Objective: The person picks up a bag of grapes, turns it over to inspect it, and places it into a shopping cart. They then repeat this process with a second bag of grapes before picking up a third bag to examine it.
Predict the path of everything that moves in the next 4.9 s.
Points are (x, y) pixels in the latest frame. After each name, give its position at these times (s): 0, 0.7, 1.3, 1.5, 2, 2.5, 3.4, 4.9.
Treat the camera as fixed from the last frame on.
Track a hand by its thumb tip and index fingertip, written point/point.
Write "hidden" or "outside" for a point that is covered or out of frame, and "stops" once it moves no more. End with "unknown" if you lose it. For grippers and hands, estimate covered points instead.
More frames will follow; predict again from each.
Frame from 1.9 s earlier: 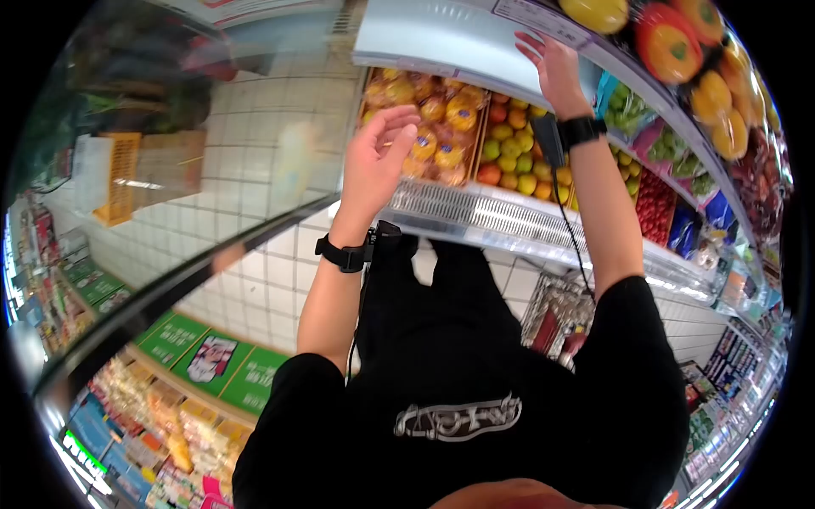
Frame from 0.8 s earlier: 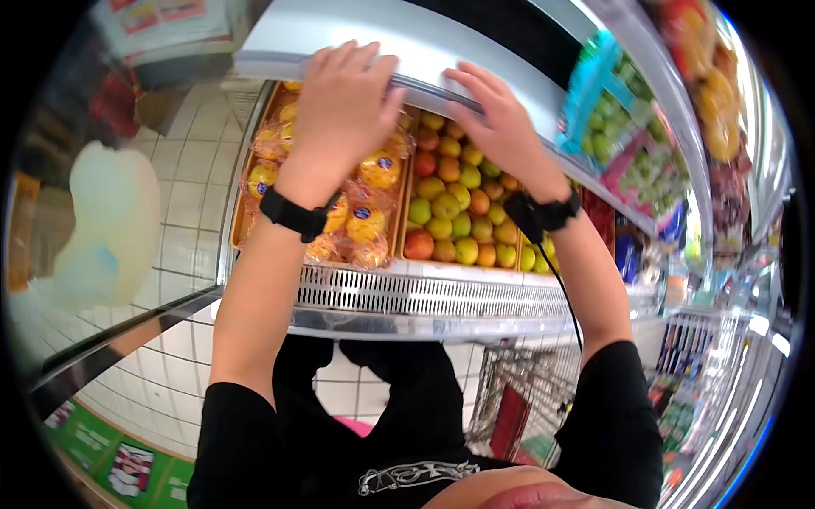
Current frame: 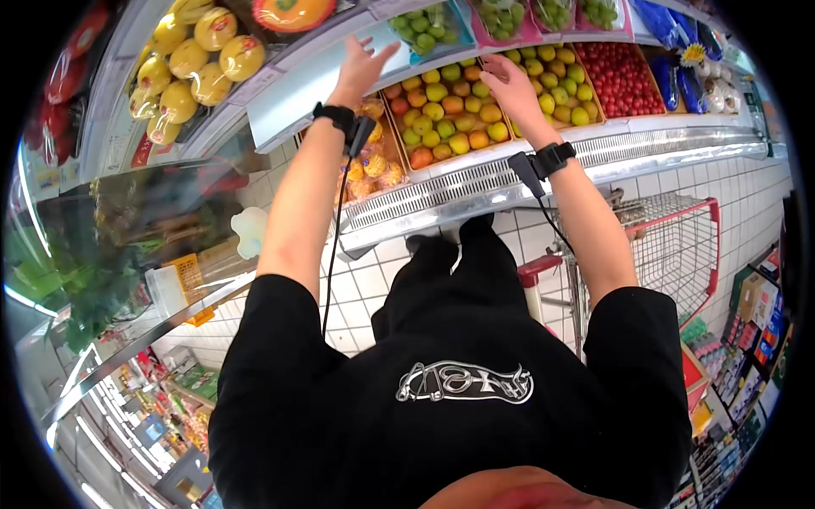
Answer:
blue bag of green grapes: (427, 28) (434, 30) (377, 107) (363, 155) (317, 190) (305, 207) (312, 223) (348, 243)
left hand: (399, 44)/(362, 34) (409, 13)/(396, 8) (358, 111)/(370, 105) (346, 170)/(350, 153) (265, 220)/(278, 175) (254, 238)/(254, 183) (248, 226)/(293, 187) (309, 262)/(300, 202)
right hand: (481, 73)/(484, 57) (648, 188)/(642, 173) (563, 156)/(558, 137) (448, 160)/(455, 133) (319, 175)/(338, 111) (300, 252)/(317, 127) (315, 233)/(319, 145) (341, 253)/(365, 160)

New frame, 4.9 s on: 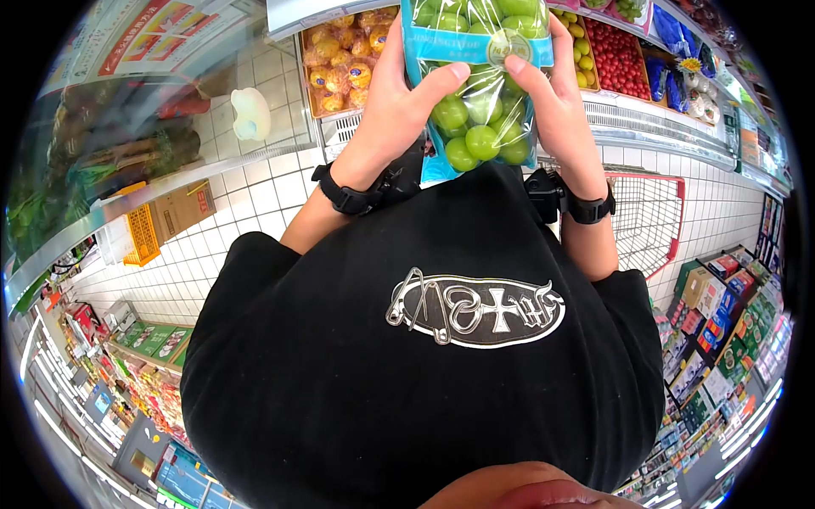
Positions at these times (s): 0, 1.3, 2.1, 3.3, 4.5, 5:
blue bag of green grapes: (478, 70) (404, 19) (461, 13) (432, 50) (460, 49) (446, 47)
left hand: (457, 64)/(440, 18) (425, 38)/outside (463, 42)/outside outside/(442, 1) (292, 37)/(373, 15) (374, 42)/(362, 13)
right hand: (509, 60)/(536, 7) (431, 20)/outside (509, 5)/outside (507, 12)/(457, 4) (569, 24)/(549, 11) (560, 28)/(546, 8)

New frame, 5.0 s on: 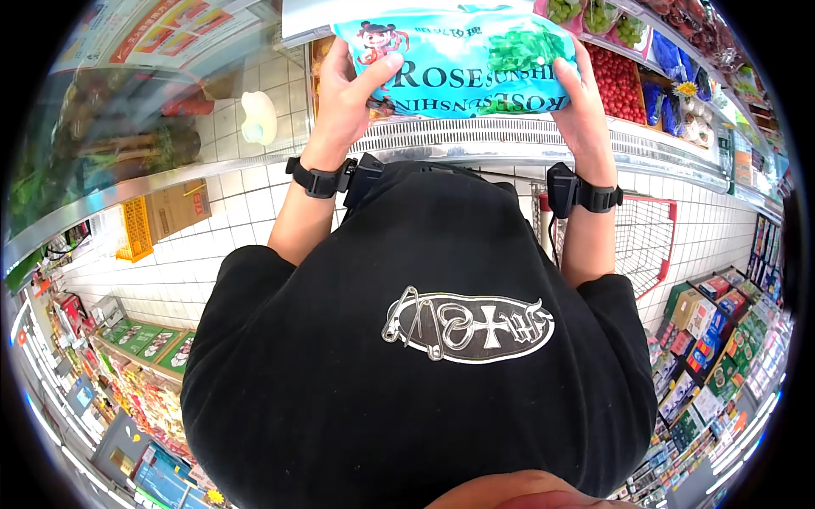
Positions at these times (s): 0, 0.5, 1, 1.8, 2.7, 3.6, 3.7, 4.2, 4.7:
blue bag of green grapes: (458, 66) (463, 65) (462, 66) (482, 86) (482, 83) (461, 44) (460, 44) (460, 45) (466, 44)
left hand: (393, 56)/(383, 27) (348, 27)/(382, 24) (343, 24)/(379, 23) (416, 65)/(428, 31) (388, 46)/(418, 45) (408, 44)/outside (406, 43)/outside (397, 36)/outside (415, 45)/outside
right hand: (564, 54)/(552, 34) (571, 57)/(554, 38) (563, 65)/(554, 42) (615, 81)/(586, 61) (597, 86)/(587, 54) (555, 48)/(560, 25) (554, 47)/(559, 24) (533, 44)/(563, 15) (536, 48)/(565, 17)

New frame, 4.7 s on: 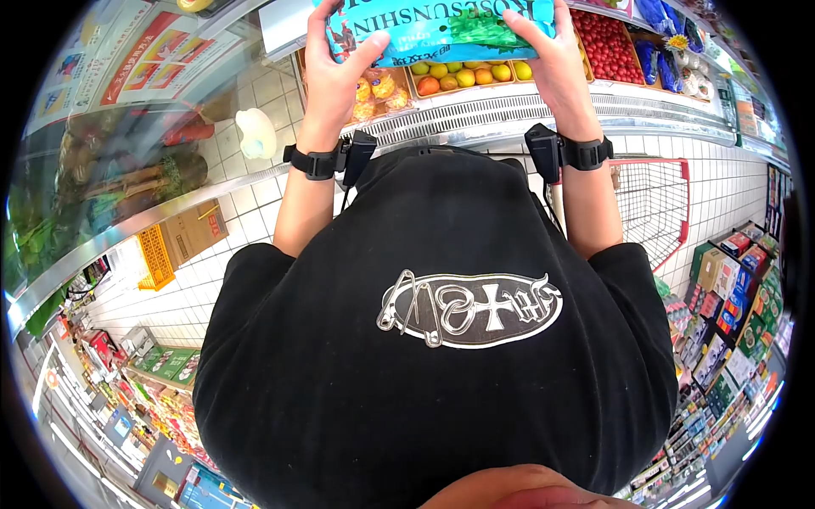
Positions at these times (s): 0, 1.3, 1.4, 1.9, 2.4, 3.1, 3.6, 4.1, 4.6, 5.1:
blue bag of green grapes: (438, 27) (434, 40) (433, 37) (417, 46) (416, 29) (453, 39) (489, 21) (519, 43) (595, 103) (634, 192)
left hand: (386, 37)/outside (354, 28)/(359, 10) (347, 29)/(358, 18) (317, 40)/(357, 34) (297, 51)/(321, 30) (430, 109)/outside (431, 60)/outside (466, 93)/(445, 12) (551, 105)/(592, 95) (629, 171)/(666, 199)
right hand: (509, 18)/outside outside outside outside (493, 29)/outside (567, 23)/(534, 12) (595, 27)/(587, 8) (641, 57)/(646, 22) (676, 122)/(671, 97) (691, 237)/(674, 188)

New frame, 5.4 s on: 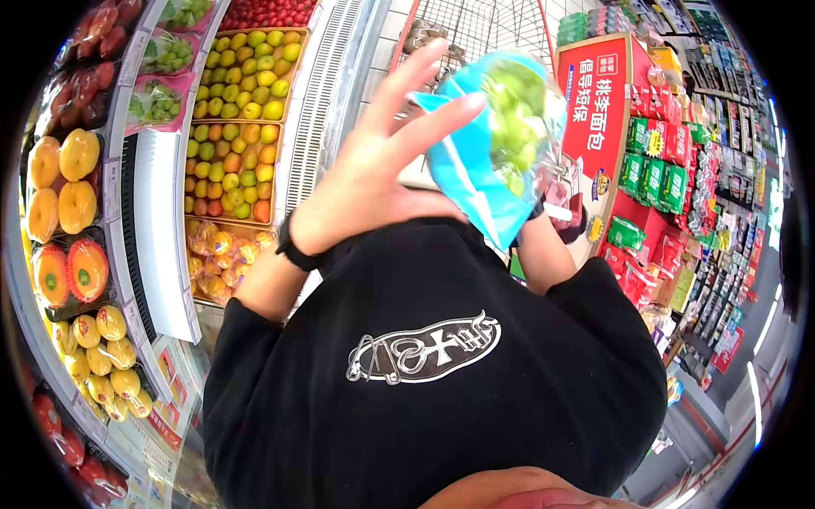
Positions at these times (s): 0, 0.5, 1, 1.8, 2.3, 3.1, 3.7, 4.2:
blue bag of green grapes: (497, 137) (544, 64) (498, 38) (466, 52) (465, 45) (455, 42) stops
left hand: (462, 211)/(485, 104) (557, 68)/(531, 36) (508, 14)/(503, 10) (474, 43)/(462, 23) (467, 52)/(454, 34) (248, 241)/(232, 218) (177, 238)/(168, 229) (144, 122)/(153, 126)
right hand: (530, 107)/(481, 86) (591, 42)/(554, 30) (515, 7)/(501, 8) (471, 37)/(478, 36) (472, 42)/(479, 42) (469, 10)/(454, 1) (178, 87)/(177, 78) (153, 108)/(159, 68)

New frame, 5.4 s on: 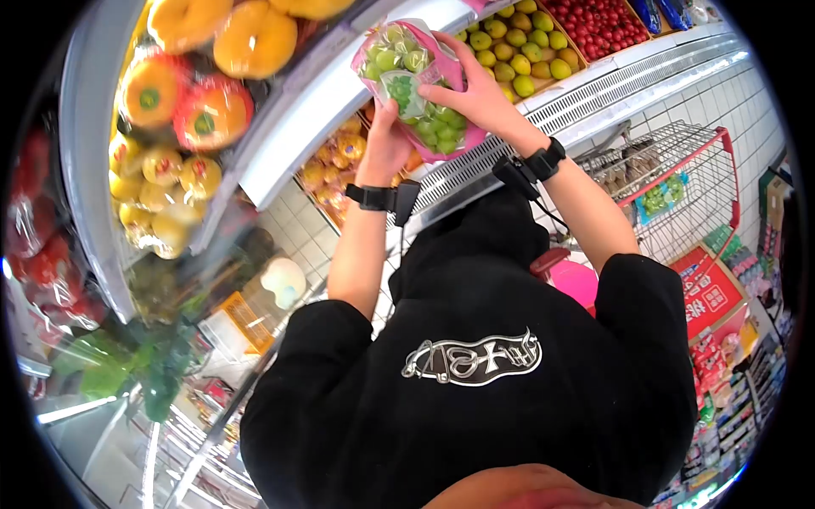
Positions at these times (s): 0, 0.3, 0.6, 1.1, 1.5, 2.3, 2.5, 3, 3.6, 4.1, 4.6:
pink bag of green grapes: (418, 92) (394, 168) (355, 255) (308, 298) (286, 306) (286, 295) (288, 296) (303, 316) (323, 322) (329, 335) (332, 348)
left hand: (385, 96)/(404, 77) (391, 184)/(381, 144) (343, 288)/(315, 226) (278, 331)/(257, 276) (248, 323)/(253, 276) (244, 333)/(232, 287) (260, 334)/(234, 288) (279, 340)/(242, 297) (297, 345)/(264, 308) (292, 357)/(274, 309) (303, 381)/(287, 315)
right hand: (424, 93)/(435, 36) (390, 181)/(402, 112) (349, 275)/(353, 201) (300, 307)/(281, 249) (294, 354)/(261, 273) (279, 291)/(255, 242) (278, 294)/(254, 246) (297, 333)/(269, 275) (308, 339)/(287, 272) (316, 360)/(296, 296) (335, 367)/(313, 322)

